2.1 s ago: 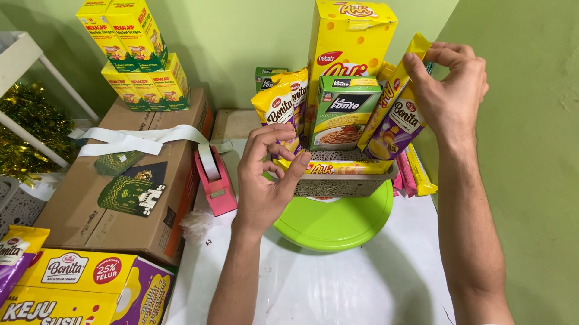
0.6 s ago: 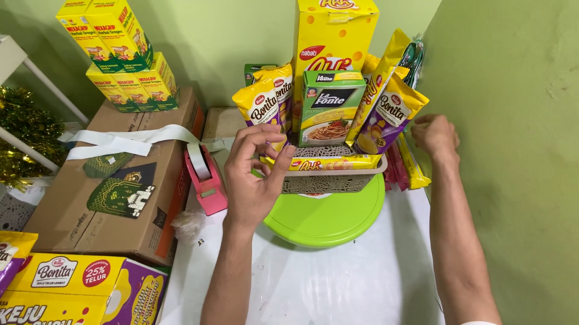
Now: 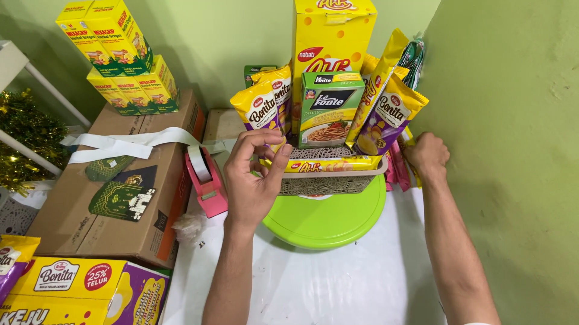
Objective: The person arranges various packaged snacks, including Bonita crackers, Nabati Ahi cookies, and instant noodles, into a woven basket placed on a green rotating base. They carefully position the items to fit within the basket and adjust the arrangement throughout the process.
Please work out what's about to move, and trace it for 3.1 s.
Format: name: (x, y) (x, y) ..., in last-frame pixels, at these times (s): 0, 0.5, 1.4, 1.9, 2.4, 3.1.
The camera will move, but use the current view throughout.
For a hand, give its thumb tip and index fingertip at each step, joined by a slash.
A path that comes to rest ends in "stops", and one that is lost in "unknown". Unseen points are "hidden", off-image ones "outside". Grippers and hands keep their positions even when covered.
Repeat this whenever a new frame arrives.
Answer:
yellow Ahh snack stick pack: (410, 155) (495, 73) (259, 161) (321, 102) (278, 54) (271, 82)
left hand: (287, 145)/(279, 142) (284, 147)/(272, 139) (246, 151)/(239, 131) (251, 163)/(237, 157) (213, 134)/(199, 118) (255, 134)/(246, 113)
right hand: (411, 151)/(416, 149) (495, 89)/(487, 78) (309, 189)/(301, 178) (373, 59)/(389, 41) outside (268, 59)/(264, 5)

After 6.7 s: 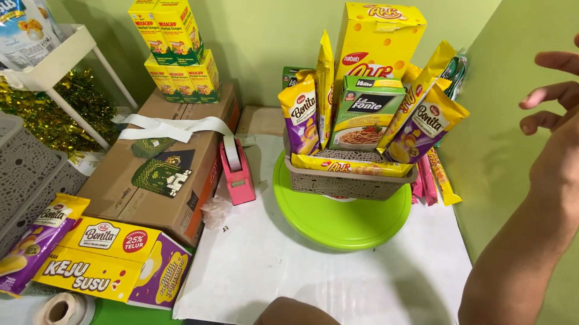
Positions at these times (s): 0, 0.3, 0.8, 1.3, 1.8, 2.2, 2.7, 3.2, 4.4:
purple and yellow Bonita packet: (38, 243) (38, 243) (38, 243) (38, 243) (38, 243) (29, 251) (178, 155) (346, 168) (357, 142)
right hand: outside/(564, 49) (575, 123)/(563, 92) (500, 154)/(496, 154) (474, 169)/(492, 162) (158, 177)/(151, 161) (137, 188)/(130, 173) (188, 209)/(191, 131) (366, 176)/(342, 143) (370, 145)/(365, 133)

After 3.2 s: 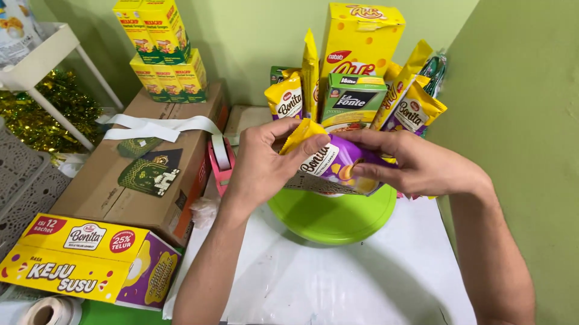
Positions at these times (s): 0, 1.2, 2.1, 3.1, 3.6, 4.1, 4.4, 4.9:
purple and yellow Bonita packet: (335, 162) (345, 138) (338, 145) stops
left hand: (324, 139)/(311, 146) (312, 130)/(320, 124) (308, 138)/(313, 136) (252, 156)/(252, 149) (268, 173)/(263, 159) stops
right hand: (354, 171)/(331, 139) (358, 141)/(354, 129) (357, 144)/(353, 137) (420, 172)/(422, 167) (398, 192)/(401, 183) (395, 195)/(395, 186) (393, 194)/(393, 185) (388, 195)/(388, 187)

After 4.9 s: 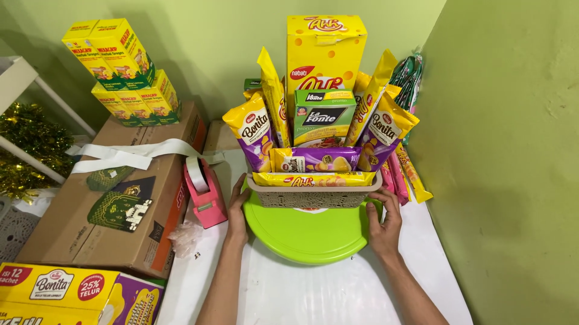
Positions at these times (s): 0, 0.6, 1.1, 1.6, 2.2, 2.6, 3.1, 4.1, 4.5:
left hand: (247, 190)/(243, 175) (246, 191)/(243, 174) (246, 191)/(243, 175) (247, 191)/(243, 174) (247, 191)/(243, 174) (246, 191)/(242, 175) (240, 178)/(243, 165) stops
right hand: (371, 204)/(370, 196) (371, 203)/(369, 196) (370, 203)/(368, 196) (370, 204)/(368, 197) (370, 203)/(368, 196) (369, 201)/(366, 195) (376, 181)/(379, 167) (390, 156)/(372, 154) (381, 158)/(368, 154)

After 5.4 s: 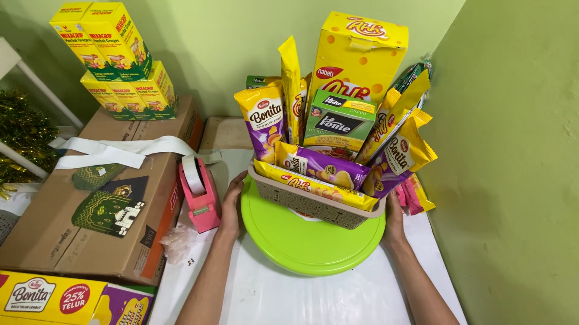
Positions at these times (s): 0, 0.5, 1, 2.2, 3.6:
right hand: (392, 186)/(378, 174) (399, 188)/(383, 175) (402, 189)/(388, 175) (404, 183)/(386, 171) (396, 188)/(388, 174)

